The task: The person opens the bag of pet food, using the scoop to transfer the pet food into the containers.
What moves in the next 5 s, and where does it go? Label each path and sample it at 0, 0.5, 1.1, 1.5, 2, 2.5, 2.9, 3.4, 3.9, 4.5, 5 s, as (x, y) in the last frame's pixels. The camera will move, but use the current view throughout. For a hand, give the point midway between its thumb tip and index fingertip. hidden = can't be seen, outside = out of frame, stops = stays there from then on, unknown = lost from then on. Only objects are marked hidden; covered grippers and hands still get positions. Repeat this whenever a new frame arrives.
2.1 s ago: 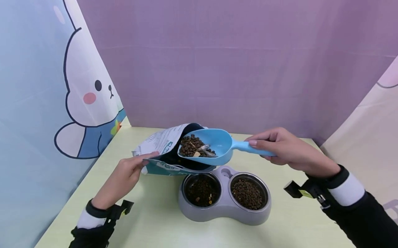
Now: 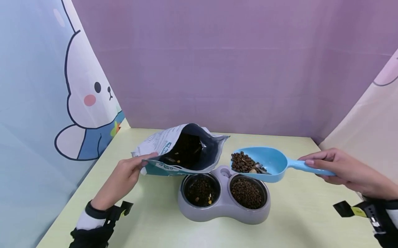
blue plastic scoop: (271, 164) (256, 173) (239, 181) (234, 181) (229, 180) (226, 178) (225, 176) (224, 175) (223, 175) (223, 175) (227, 173)
right hand: (303, 163) (284, 172) (261, 177) (253, 176) (245, 175) (239, 171) (237, 170) (235, 172) (234, 175) (234, 176) (241, 173)

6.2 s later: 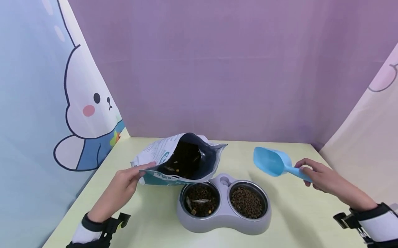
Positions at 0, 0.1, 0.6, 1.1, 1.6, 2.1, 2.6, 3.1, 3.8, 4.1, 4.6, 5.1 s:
blue plastic scoop: (278, 163) (280, 166) (284, 164) (283, 167) (277, 172) (277, 175) (278, 175) (279, 176) (273, 177) (273, 177) (273, 177) hidden
left hand: (146, 171) (146, 170) (147, 171) (146, 171) (147, 171) (147, 171) (147, 171) (147, 170) (147, 170) (147, 170) (154, 171) (151, 154)
right hand: (296, 170) (296, 170) (297, 177) (296, 181) (288, 189) (289, 193) (288, 195) (287, 196) (262, 156) (230, 148) (218, 151) (215, 137)

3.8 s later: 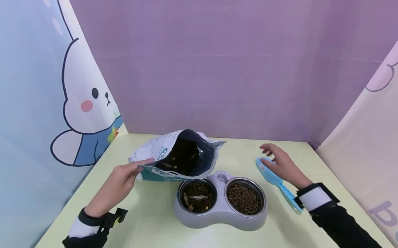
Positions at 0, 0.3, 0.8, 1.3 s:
left hand: (145, 166) (145, 166) (152, 167) (149, 150)
right hand: (259, 154) (228, 145) (216, 148) (213, 135)

